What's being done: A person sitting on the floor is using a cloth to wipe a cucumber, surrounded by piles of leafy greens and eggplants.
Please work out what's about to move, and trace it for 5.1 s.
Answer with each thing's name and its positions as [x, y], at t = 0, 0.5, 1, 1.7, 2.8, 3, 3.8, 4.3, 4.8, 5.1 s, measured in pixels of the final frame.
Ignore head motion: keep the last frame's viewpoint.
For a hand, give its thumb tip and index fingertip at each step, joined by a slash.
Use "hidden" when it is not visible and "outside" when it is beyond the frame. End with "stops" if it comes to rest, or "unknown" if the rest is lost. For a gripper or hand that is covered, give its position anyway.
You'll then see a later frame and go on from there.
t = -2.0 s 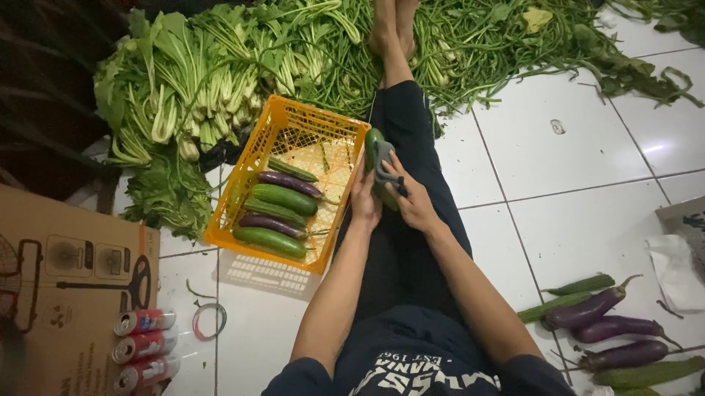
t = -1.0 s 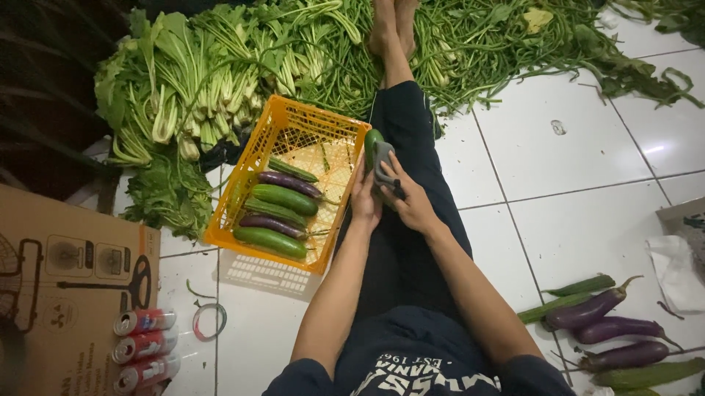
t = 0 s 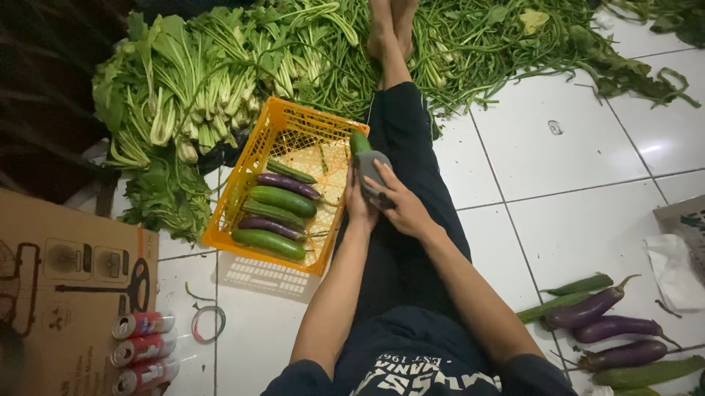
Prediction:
green cucumber: [365, 171] [374, 172] [377, 173] [374, 176] [376, 178] [369, 177] [379, 178] stops
gray cloth with dark edge: [372, 174] [379, 169] [383, 167] [380, 172] [384, 163] [376, 172] [384, 168] stops
left hand: [357, 172]/[351, 159] [363, 172]/[359, 158] [365, 169]/[361, 155] [360, 166]/[363, 162] [364, 167]/[366, 161] [354, 168]/[360, 168] [365, 169]/[371, 168] [369, 170]/[368, 162] stops
right hand: [373, 202]/[364, 178] [382, 190]/[373, 172] [386, 184]/[382, 161] [377, 195]/[372, 168] [386, 180]/[381, 178] [379, 192]/[372, 172] [386, 186]/[379, 164] [386, 187]/[379, 168] stops

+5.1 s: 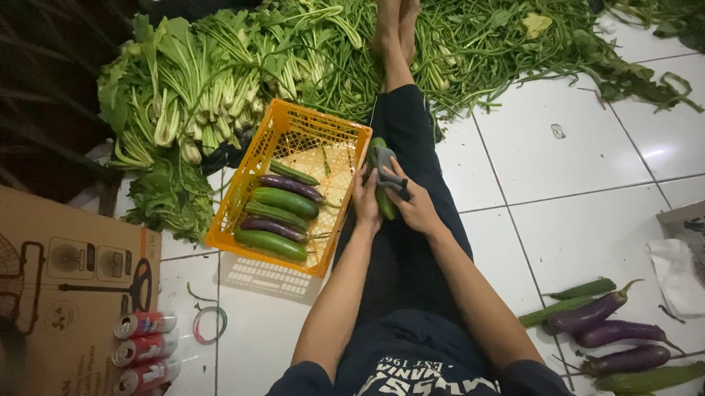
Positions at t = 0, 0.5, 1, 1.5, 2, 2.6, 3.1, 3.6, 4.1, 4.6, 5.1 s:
green cucumber: [380, 179] [380, 179] [379, 179] [379, 180] [380, 180] [378, 169] [385, 173] [363, 163] [360, 162] [359, 162] [388, 174]
gray cloth with dark edge: [387, 171] [385, 168] [385, 168] [386, 169] [385, 169] [389, 165] [396, 163] [380, 171] [380, 174] [380, 171] [404, 162]
left hand: [371, 171]/[368, 164] [373, 168]/[369, 162] [368, 166]/[370, 164] [367, 169]/[371, 166] [366, 170]/[370, 166] [373, 171]/[365, 156] [379, 175]/[368, 158] [361, 174]/[344, 164] [357, 169]/[351, 158] [356, 174]/[353, 160] [388, 177]/[381, 158]
right hand: [387, 188]/[380, 173] [388, 186]/[381, 171] [387, 185]/[381, 167] [388, 186]/[382, 167] [388, 186]/[381, 167] [392, 181]/[386, 167] [395, 179]/[390, 161] [386, 191]/[381, 167] [387, 190]/[381, 168] [384, 189]/[379, 170] [401, 178]/[395, 173]

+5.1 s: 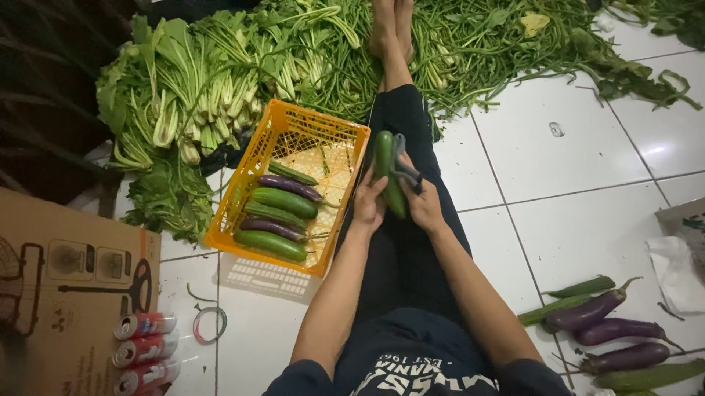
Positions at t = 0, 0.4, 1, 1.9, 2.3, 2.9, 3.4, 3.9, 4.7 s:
green cucumber: [387, 174] [361, 165] [360, 169] [378, 170] [373, 168] [379, 169] stops
gray cloth with dark edge: [402, 162] [376, 178] [377, 177] [389, 171] [387, 175] [391, 171] stops
left hand: [386, 176]/[379, 157] [348, 170]/[358, 162] [350, 169]/[355, 163] [369, 169]/[367, 158] [364, 171]/[364, 160] [370, 171]/[369, 160] [370, 171]/[365, 159] [371, 171]/[366, 159] [377, 171]/[370, 156]
right hand: [399, 177]/[393, 173] [383, 197]/[373, 179] [381, 196]/[375, 180] [392, 188]/[385, 170] [388, 193]/[383, 176] [392, 186]/[386, 169] [392, 186]/[387, 167] [393, 186]/[387, 168] [395, 181]/[387, 176]

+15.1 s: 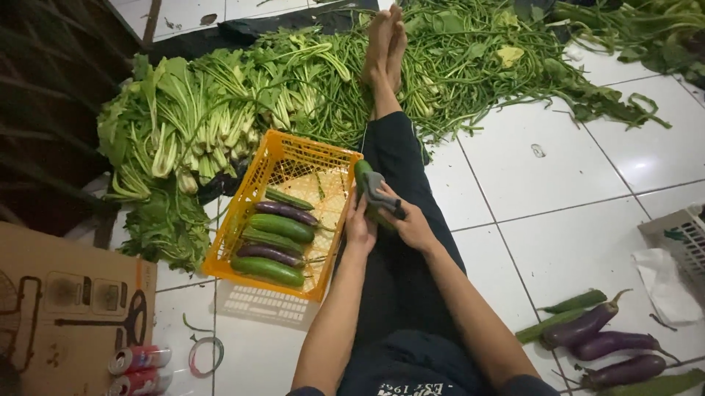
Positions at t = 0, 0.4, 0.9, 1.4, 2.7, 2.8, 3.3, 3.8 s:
right hand: [379, 211]/[376, 189] [385, 206]/[379, 188] [386, 199]/[378, 192] stops

